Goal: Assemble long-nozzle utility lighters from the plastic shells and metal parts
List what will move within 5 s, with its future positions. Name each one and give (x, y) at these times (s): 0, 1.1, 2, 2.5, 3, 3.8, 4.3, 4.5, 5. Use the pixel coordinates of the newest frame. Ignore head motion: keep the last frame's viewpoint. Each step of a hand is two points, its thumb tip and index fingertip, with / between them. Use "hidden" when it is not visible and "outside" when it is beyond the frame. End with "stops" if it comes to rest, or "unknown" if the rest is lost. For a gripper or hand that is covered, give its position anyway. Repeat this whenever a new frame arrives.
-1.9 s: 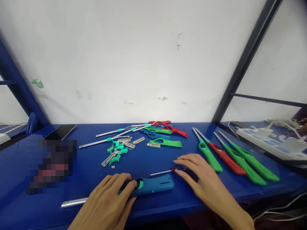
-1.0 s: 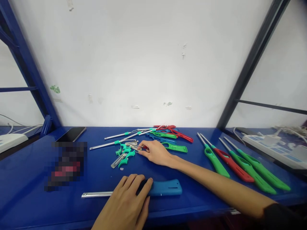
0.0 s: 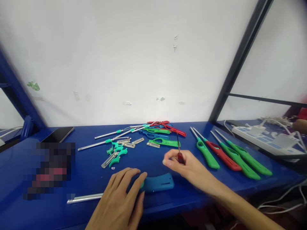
blue long-nozzle lighter: (149, 185) (156, 185) (161, 181) (161, 181) (162, 180) stops
small purple-handled screwdriver: (180, 155) (193, 170) (181, 184) (185, 195) (189, 200) (194, 156) (185, 160) (182, 160) (180, 158)
left hand: (139, 193)/(147, 175) (169, 174)/(174, 176) (165, 183)/(168, 181) (164, 182)/(167, 180) (163, 182)/(165, 175) stops
right hand: (162, 159)/(165, 165) (171, 167)/(172, 174) (174, 175)/(170, 178) (175, 181)/(168, 177) (175, 182)/(169, 179) (197, 161)/(200, 164) (184, 154)/(180, 160) (181, 154)/(178, 161) (178, 155)/(176, 161)

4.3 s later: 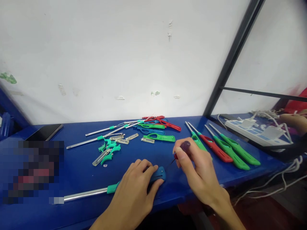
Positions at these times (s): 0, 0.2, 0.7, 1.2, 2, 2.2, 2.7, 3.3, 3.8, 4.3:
small purple-handled screwdriver: (177, 155) (175, 155) (173, 154) (175, 156) (172, 150) (168, 153) (166, 157) stops
right hand: (176, 149)/(173, 156) (174, 149)/(171, 156) (171, 150)/(168, 157) (173, 151)/(171, 158) (162, 151)/(165, 145) (165, 153)/(164, 135) (165, 153)/(160, 146) (169, 149)/(162, 149) (170, 148)/(165, 148) (168, 152)/(162, 148)

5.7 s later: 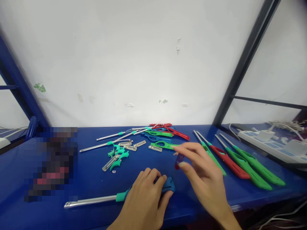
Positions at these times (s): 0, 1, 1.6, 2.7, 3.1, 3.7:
blue long-nozzle lighter: (167, 184) (167, 184) (167, 184) (176, 190) (218, 162) (215, 150)
right hand: (177, 159)/(172, 150) (177, 161)/(166, 153) (174, 163)/(170, 161) (188, 193)/(176, 183) (219, 155)/(209, 155) (216, 147)/(217, 151)

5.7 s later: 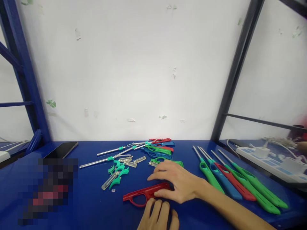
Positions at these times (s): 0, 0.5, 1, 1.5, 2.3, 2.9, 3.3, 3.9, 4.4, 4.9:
metal nozzle tube with green collar and wires: (146, 142) (147, 142) (148, 132) (149, 122) (155, 123) (156, 128) (159, 126) (169, 125) (176, 133) (175, 136)
right hand: (156, 194)/(149, 182) (148, 143)/(146, 138) unknown

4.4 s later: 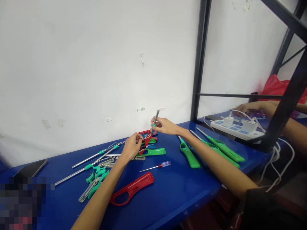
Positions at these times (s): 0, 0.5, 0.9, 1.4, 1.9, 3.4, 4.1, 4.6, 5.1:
red plastic shell half: (133, 188) (133, 188) (133, 188) (133, 188) (133, 188) (133, 188) (133, 198) (133, 199) (132, 200)
metal nozzle tube with green collar and wires: (154, 124) (153, 127) (153, 118) (154, 124) (153, 141) (93, 214) (90, 216) (88, 221) (85, 223)
left hand: (145, 139)/(143, 135) (144, 138)/(142, 134) (136, 130)/(134, 128) (134, 129)/(132, 128) (136, 128)/(132, 121) outside/(81, 222) (102, 213)/(107, 202) (97, 218)/(106, 212) (93, 217)/(107, 212)
right hand: (150, 130)/(148, 126) (149, 132)/(147, 128) (149, 121)/(147, 119) (148, 121)/(147, 124) (146, 139)/(149, 145) (122, 180)/(127, 184) (132, 202)/(131, 193) (133, 206)/(128, 198) (131, 205)/(128, 198)

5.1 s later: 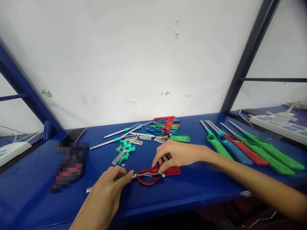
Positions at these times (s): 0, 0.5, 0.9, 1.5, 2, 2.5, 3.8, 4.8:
left hand: (125, 177)/(135, 176) (127, 179)/(136, 174) (128, 177)/(136, 174) (129, 179)/(137, 174) (130, 178)/(137, 172) (130, 179)/(136, 174) (133, 178)/(137, 165) (145, 166)/(147, 169)
right hand: (157, 176)/(153, 170) (160, 186)/(161, 172) (156, 169)/(156, 167) (155, 166)/(153, 164) (155, 166)/(152, 164) (156, 166)/(153, 164) (157, 164)/(156, 163) (156, 159)/(153, 158)

